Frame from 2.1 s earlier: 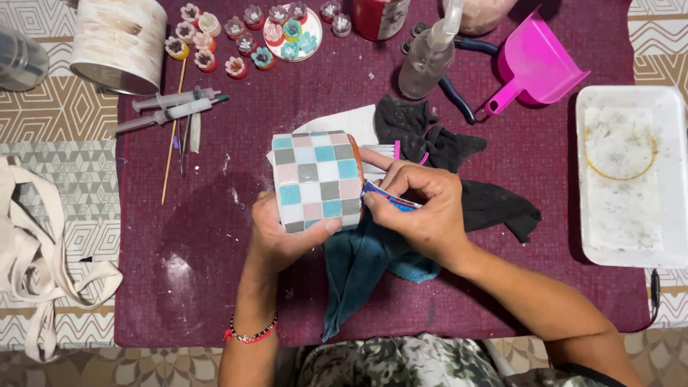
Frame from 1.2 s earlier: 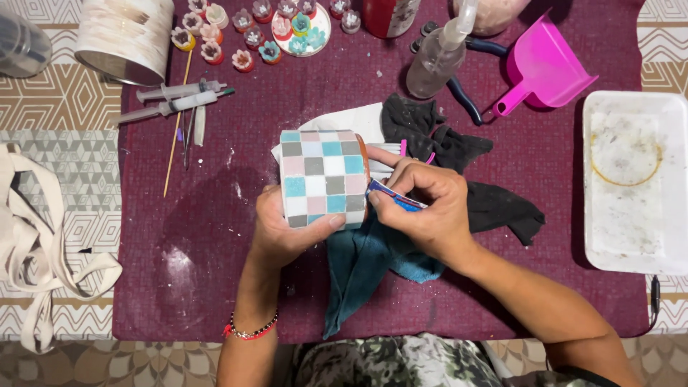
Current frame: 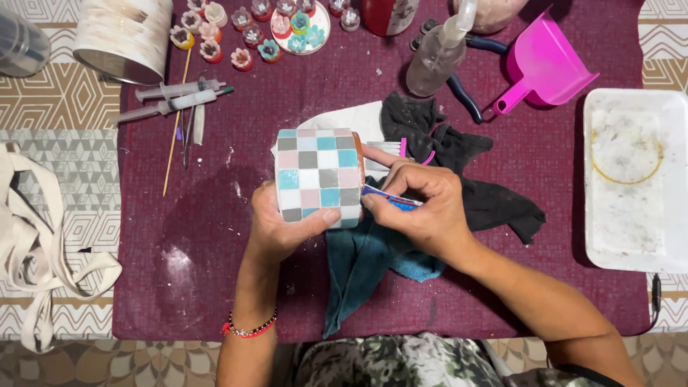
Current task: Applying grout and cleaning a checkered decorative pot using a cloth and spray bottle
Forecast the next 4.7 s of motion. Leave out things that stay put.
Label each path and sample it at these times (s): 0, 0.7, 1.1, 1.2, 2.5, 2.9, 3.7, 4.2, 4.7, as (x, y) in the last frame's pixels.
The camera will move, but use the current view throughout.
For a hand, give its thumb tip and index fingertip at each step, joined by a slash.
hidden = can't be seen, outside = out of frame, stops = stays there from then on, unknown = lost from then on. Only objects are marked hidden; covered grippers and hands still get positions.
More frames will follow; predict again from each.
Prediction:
checkered mosaic terracotta pot: (319, 176) (331, 184) (327, 179) (325, 178) (330, 182) (324, 176) (316, 176) (321, 178) (322, 179)
small blue plastic card: (389, 198) (405, 173) (399, 184) (394, 190) (402, 173) (396, 188) (383, 197) (391, 183) (393, 180)
left hand: (338, 210)/(324, 203) (351, 223)/(321, 223) (347, 218)/(323, 217) (345, 217)/(322, 215) (350, 218)/(321, 218) (350, 211)/(321, 214) (333, 206)/(330, 189) (334, 212)/(330, 188) (335, 216)/(331, 191)
right hand: (357, 198)/(383, 210) (381, 172)/(404, 186) (371, 188)/(395, 199) (369, 190)/(393, 201) (377, 170)/(399, 187) (365, 188)/(388, 202) (351, 201)/(375, 208) (363, 185)/(385, 197) (365, 184)/(387, 195)

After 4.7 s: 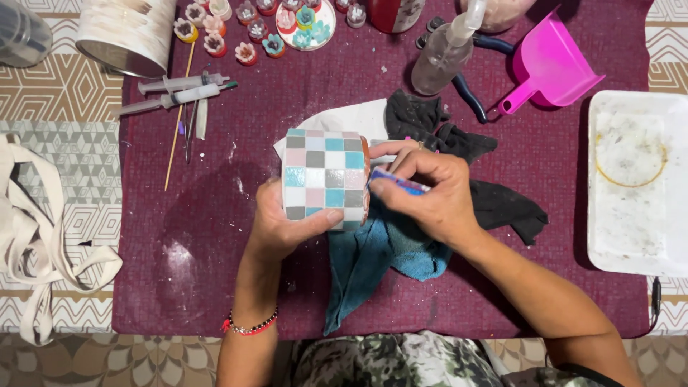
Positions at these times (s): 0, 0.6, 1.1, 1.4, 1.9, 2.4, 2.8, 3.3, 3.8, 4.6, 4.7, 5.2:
checkered mosaic terracotta pot: (325, 178) (303, 168) (299, 166) (306, 171) (313, 171) (312, 172) (336, 178) (302, 170) (314, 177) (300, 170) stops
small blue plastic card: (398, 181) (382, 154) stops
teal cloth: (381, 248) (381, 248) (386, 244) (391, 230) (358, 241) (364, 242) (389, 243) (347, 242) (347, 249) (353, 247) (354, 245) (337, 244)
left hand: (338, 215)/(334, 191) (317, 201)/(314, 176) (310, 197)/(303, 170) (336, 208)/(319, 197) (360, 208)/(326, 202) (345, 210)/(326, 198) (368, 215)/(332, 214) (312, 189)/(311, 165) (316, 191)/(312, 153) (274, 174)/(279, 143) (272, 171)/(278, 143) (280, 178)/(282, 140)
right hand: (369, 184)/(391, 196) (385, 151)/(389, 164) (382, 192)/(392, 191) (430, 148)/(431, 144) (369, 204)/(361, 186) (375, 206)/(360, 191) (395, 165)/(376, 142) (363, 213)/(343, 204) (362, 210)/(346, 202) (377, 229)/(352, 215) (381, 234)/(355, 216) (359, 222)/(339, 222)

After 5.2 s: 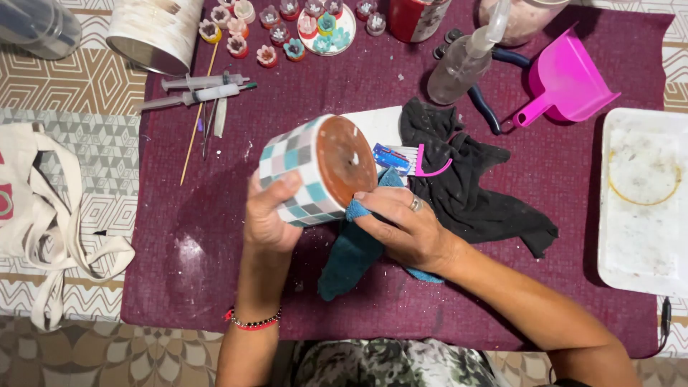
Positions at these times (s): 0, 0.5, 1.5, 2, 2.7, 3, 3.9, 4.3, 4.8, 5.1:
checkered mosaic terracotta pot: (317, 170) (343, 182) (350, 191) (353, 201) (352, 195) (350, 200) (317, 174) (331, 174) (360, 186) (363, 187)
small blue plastic card: (391, 159) (391, 159) (391, 159) (391, 159) (391, 159) (391, 159) (391, 159) (396, 157) (431, 112) (393, 158)
teal cloth: (361, 239) (384, 245) (410, 244) (427, 241) (417, 244) (419, 233) (398, 237) (412, 242) stops
left hand: (299, 175)/(303, 138) (352, 208)/(348, 171) (360, 232)/(335, 218) (364, 244)/(337, 227) (365, 240)/(338, 225) (360, 247)/(337, 226) (274, 199)/(280, 140) (274, 198)/(298, 135) (323, 192)/(335, 140) (339, 189)/(348, 145)
right hand: (375, 222)/(355, 221) (392, 185)/(379, 175) (407, 199)/(399, 196) (419, 178)/(414, 184) (415, 190)/(410, 194) (407, 157)/(405, 160) (390, 184)/(396, 165) (411, 163)/(417, 155) (432, 130)/(430, 123) (400, 168)/(397, 142)

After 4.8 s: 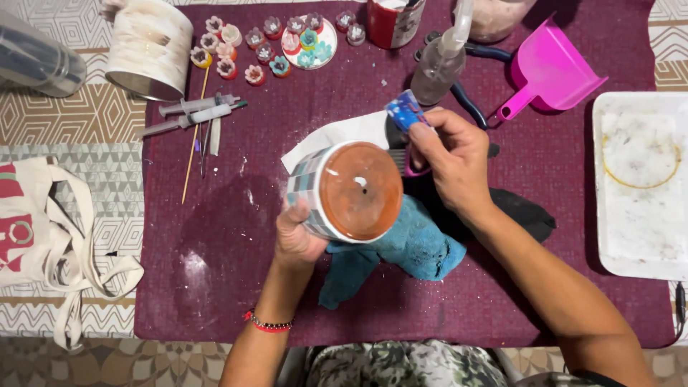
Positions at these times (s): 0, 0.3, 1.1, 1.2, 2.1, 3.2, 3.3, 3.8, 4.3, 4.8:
small blue plastic card: (409, 114) (374, 161) (374, 168) (376, 160) (390, 148) (402, 167) (401, 173) (399, 169) (395, 174) (398, 164)
left hand: (309, 200)/(319, 149) (326, 196)/(334, 153) (325, 192)/(334, 154) (325, 192)/(335, 153) (325, 194)/(334, 153) (321, 191)/(338, 161) (321, 190)/(339, 161) (321, 192)/(335, 158) stops
right hand: (410, 131)/(408, 124) (380, 171)/(376, 146) (376, 176)/(374, 151) (378, 171)/(377, 148) (386, 165)/(383, 137) (395, 185)/(392, 166) (395, 183)/(393, 162) stops

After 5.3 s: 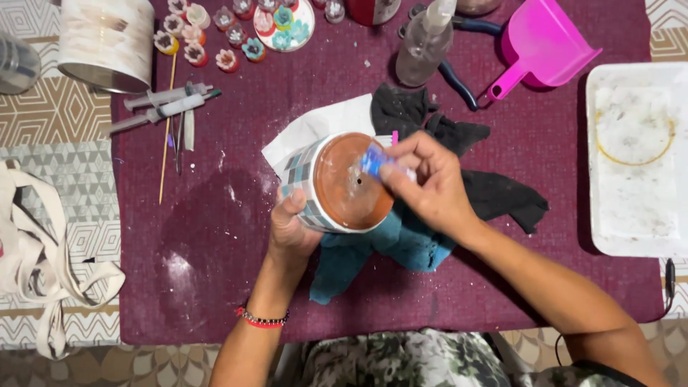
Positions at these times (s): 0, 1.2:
small blue plastic card: (382, 164) (366, 206)
right hand: (381, 175)/(380, 157) (374, 201)/(362, 196)

